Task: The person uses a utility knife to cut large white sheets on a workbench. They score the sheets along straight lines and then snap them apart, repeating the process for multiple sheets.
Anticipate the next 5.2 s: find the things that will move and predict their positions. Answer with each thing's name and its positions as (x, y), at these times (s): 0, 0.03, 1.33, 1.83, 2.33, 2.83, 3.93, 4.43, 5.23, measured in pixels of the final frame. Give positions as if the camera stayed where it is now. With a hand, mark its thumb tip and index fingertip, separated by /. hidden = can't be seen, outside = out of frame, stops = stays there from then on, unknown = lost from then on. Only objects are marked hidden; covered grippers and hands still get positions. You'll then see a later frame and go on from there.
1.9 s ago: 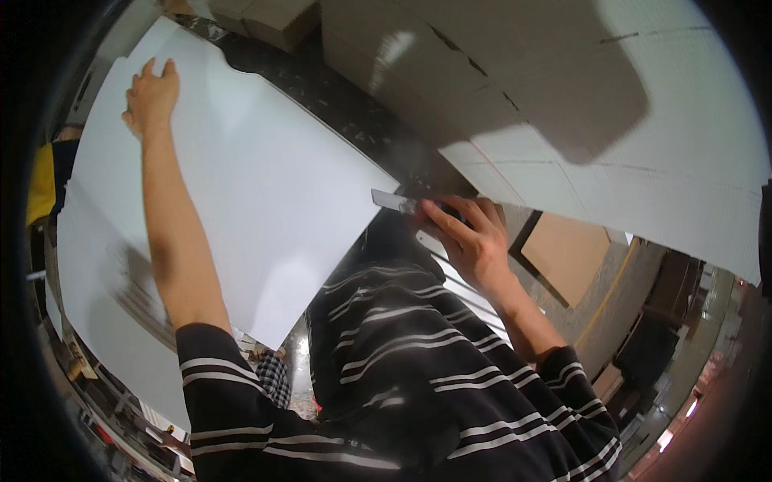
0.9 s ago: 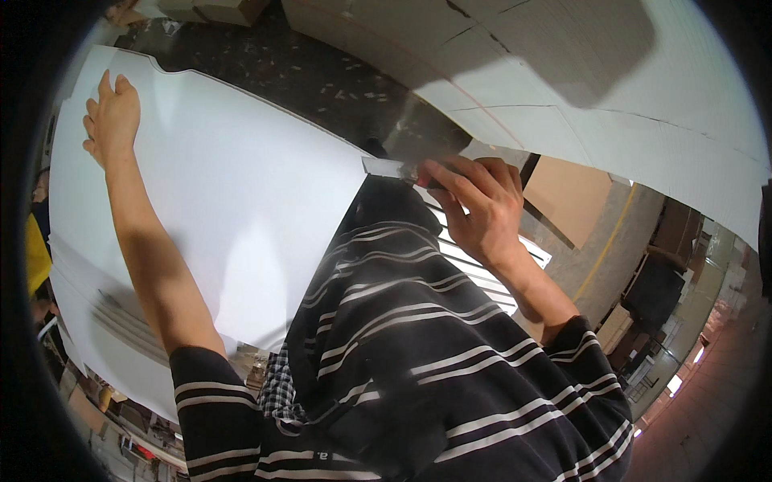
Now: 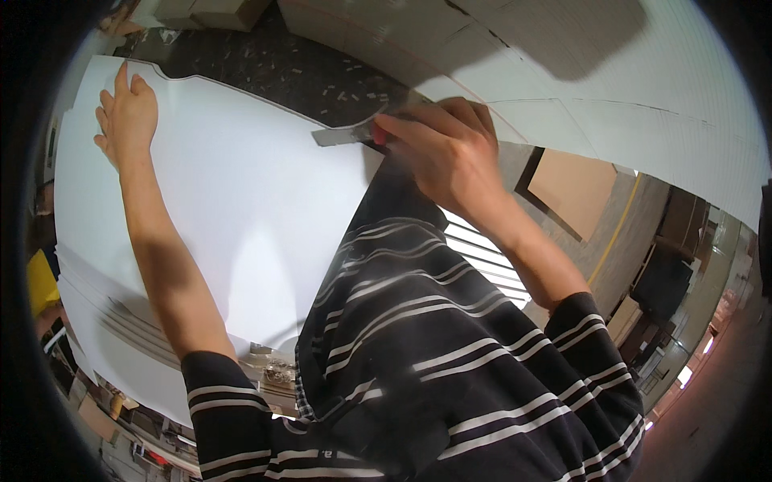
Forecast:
red and black utility knife: (374, 131) (370, 129) (331, 104) (344, 110) (331, 103) (296, 88) (390, 35) (323, 109) (311, 102)
white notched panel: (229, 199) (229, 198) (220, 189) (219, 191) (218, 188) (219, 190) (218, 192) (215, 197) (215, 199)
left hand: (133, 80)/(119, 65) (133, 80)/(120, 65) (118, 81)/(100, 83) (98, 94)/(90, 91) (114, 82)/(100, 80) (121, 78)/(105, 73) (116, 73)/(105, 72) (116, 70)/(107, 69) (121, 66)/(111, 64)
right hand: (404, 147)/(387, 121) (400, 144)/(383, 118) (370, 115)/(344, 95) (377, 128)/(357, 103) (360, 112)/(341, 90) (325, 94)/(305, 74) (382, 49)/(377, 31) (352, 117)/(324, 98) (328, 110)/(312, 92)

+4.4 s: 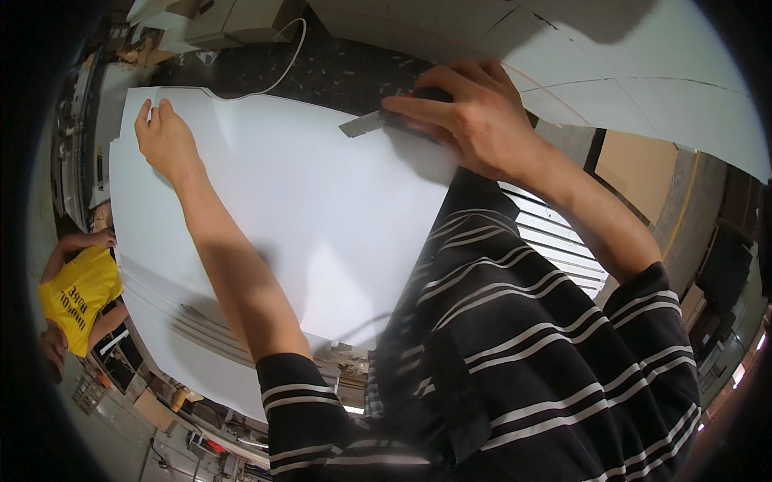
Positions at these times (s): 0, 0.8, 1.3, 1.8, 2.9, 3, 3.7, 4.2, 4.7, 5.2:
red and black utility knife: (392, 114) (379, 109) (340, 100) (292, 85) (274, 80) (268, 82) (243, 78) (239, 81) (229, 70) (201, 68)
white notched panel: (289, 205) (289, 206) (287, 201) (294, 204) (282, 201) (281, 202) (286, 202) (290, 212) (289, 199) (270, 192)
thin white edge trim strip: (296, 54) (296, 54) (296, 54) (255, 55) (224, 63) (215, 64) (201, 72) (203, 83) (203, 78) (183, 83)
left hand: (163, 99)/(151, 98) (167, 95)/(154, 94) (172, 92)/(158, 92) (173, 93)/(163, 89) (151, 104)/(142, 100) (151, 104)/(142, 100) (154, 101)/(145, 98) (162, 112)/(152, 104) (163, 108)/(137, 113) (168, 109)/(134, 119)
right hand: (423, 120)/(392, 104) (398, 116)/(379, 99) (355, 102)/(337, 87) (305, 90)/(287, 78) (289, 80)/(271, 72) (283, 80)/(267, 73) (253, 76)/(249, 70) (253, 78)/(246, 75) (242, 70)/(236, 70) (219, 68)/(206, 69)

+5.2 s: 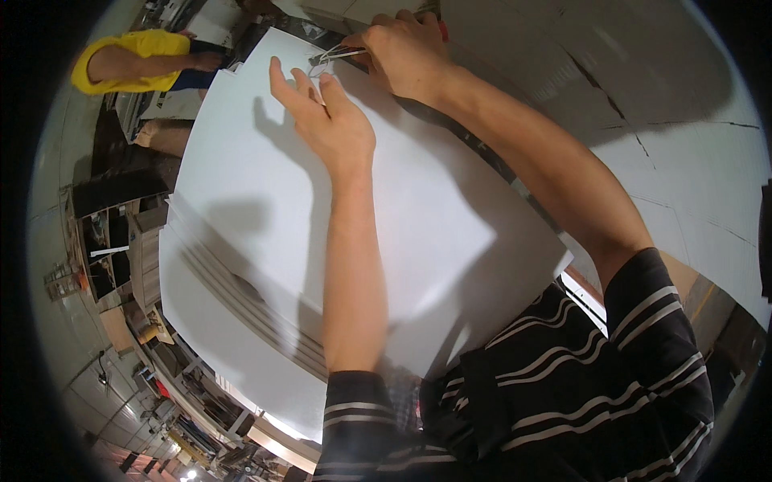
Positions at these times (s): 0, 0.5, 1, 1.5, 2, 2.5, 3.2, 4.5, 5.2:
red and black utility knife: (352, 51) (321, 35) (305, 23) (459, 82) (522, 154) (538, 129) (531, 94) (275, 30) (401, 69)
white notched panel: (392, 211) (372, 201) (349, 191) (347, 181) (375, 189) (371, 183) (355, 192) (325, 160) (328, 164)
thin white edge trim strip: (332, 55) (301, 38) (283, 28) (409, 87) (498, 152) (511, 114) (500, 126) hidden hidden
left hand: (322, 77)/(272, 62) (334, 79)/(286, 59) (343, 80)/(294, 60) (321, 94)/(293, 70) (336, 95)/(309, 76) (375, 107)/(347, 76) (317, 96)/(294, 88) (271, 104)/(256, 105) (269, 103)/(254, 103)
right hand: (370, 62)/(356, 54) (333, 36)/(320, 31) (306, 22)/(301, 25) (433, 77)/(441, 75) (500, 131)/(496, 132) (517, 110)/(502, 110) (519, 101)/(518, 82) (280, 31)/(266, 35) (400, 97)/(376, 107)

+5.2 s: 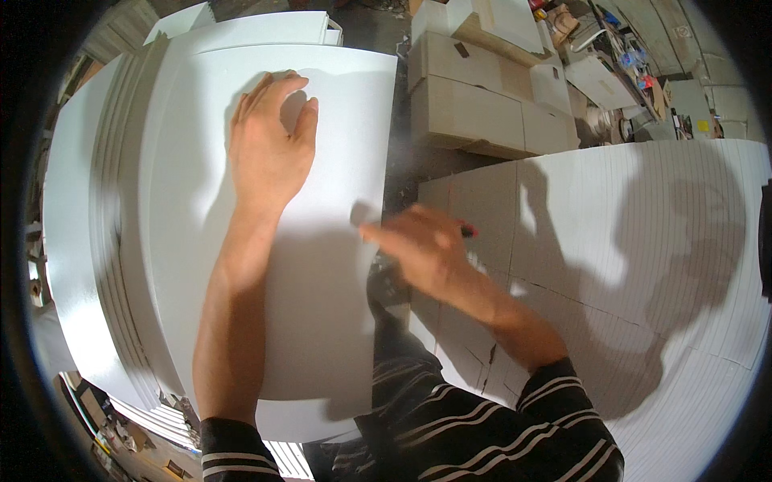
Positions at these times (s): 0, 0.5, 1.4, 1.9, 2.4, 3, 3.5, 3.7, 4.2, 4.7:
red and black utility knife: (410, 227) (410, 58) (374, 231) (418, 271) (389, 279) (401, 300) (414, 352) (423, 408) (379, 273) (421, 404)
white notched panel: (277, 217) (275, 210) (268, 216) (270, 220) (268, 224) (263, 232) (273, 225) (279, 227) (274, 225) (269, 222)
left hand: (308, 103)/(302, 84) (303, 102)/(299, 82) (305, 84)/(298, 70) (307, 80)/(300, 61) (302, 81)/(298, 63) (301, 64)/(293, 52) (308, 41)/(302, 26) (314, 41)/(305, 23) unknown
right hand: (382, 238)/(360, 228) (405, 74)/(398, 56) (379, 244)/(364, 220) (374, 288)/(354, 280) (388, 280)/(373, 273) (377, 309)/(357, 309) (375, 371)/(355, 370) (380, 435)/(362, 435) (378, 285)/(363, 270) (379, 422)/(359, 426)

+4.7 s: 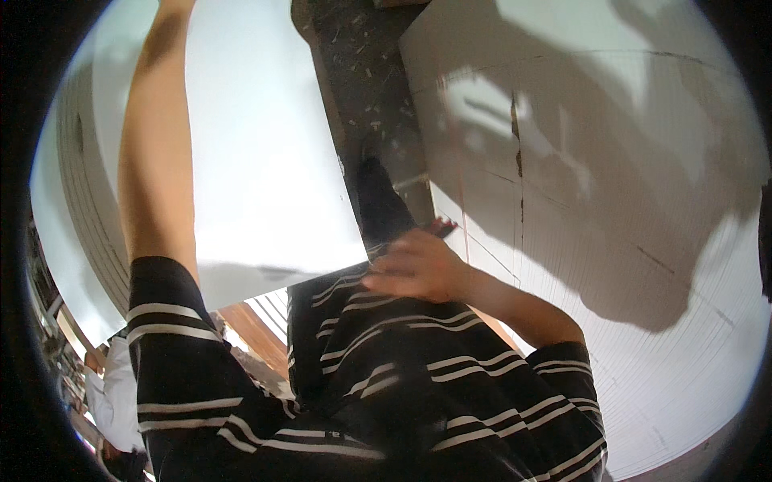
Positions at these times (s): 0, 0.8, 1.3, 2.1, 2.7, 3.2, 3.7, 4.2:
red and black utility knife: (428, 237) (408, 198) (366, 165) (222, 209) (170, 186) (152, 186) (196, 214) (201, 214)
white notched panel: (235, 108) (219, 124) (199, 126) (110, 230) (85, 237) (82, 214) (76, 215) (76, 215)
white notched panel: hidden hidden hidden (107, 250) (107, 250) (107, 250) (128, 186) (123, 187)
left hand: outside (298, 304)/(306, 294) (291, 264)/(265, 234) (153, 323)/(163, 311) (119, 308)/(110, 316) (101, 283)/(105, 283) (127, 237)/(121, 242) (118, 232)/(123, 240)
right hand: (385, 274)/(357, 277) (393, 202)/(394, 199) (340, 178)/(345, 168) (205, 227)/(208, 209) (156, 197)/(167, 189) (141, 202)/(153, 187) (178, 207)/(191, 189) (183, 207)/(202, 202)

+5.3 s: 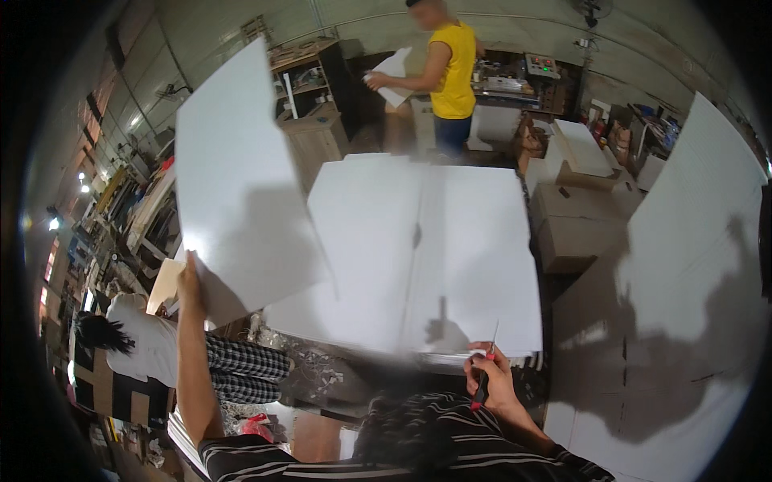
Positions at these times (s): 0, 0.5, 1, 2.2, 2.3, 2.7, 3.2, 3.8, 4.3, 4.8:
red and black utility knife: (487, 365) (587, 369) (583, 341) (509, 379) (501, 382) (497, 389) (496, 391) (497, 377) (536, 350) (595, 358)
white notched panel: (247, 199) (499, 267) (491, 261) (497, 259) stops
left hand: (187, 251)/(200, 260) (418, 297)/(419, 308) (430, 323)/(419, 325) (338, 311)/(328, 295) (339, 303)/(328, 287) (350, 317)/(344, 298) (347, 316)/(340, 297) (349, 320)/(344, 302) (343, 333)/(339, 319) (351, 389)/(348, 386)
right hand: (474, 357)/(472, 344) (570, 357)/(570, 356) (570, 342)/(573, 346) (516, 348)/(521, 349) (509, 350)/(514, 350) (506, 355)/(509, 356) (505, 360)/(509, 361) (500, 347)/(502, 348) (533, 327)/(534, 326) (582, 354)/(587, 369)

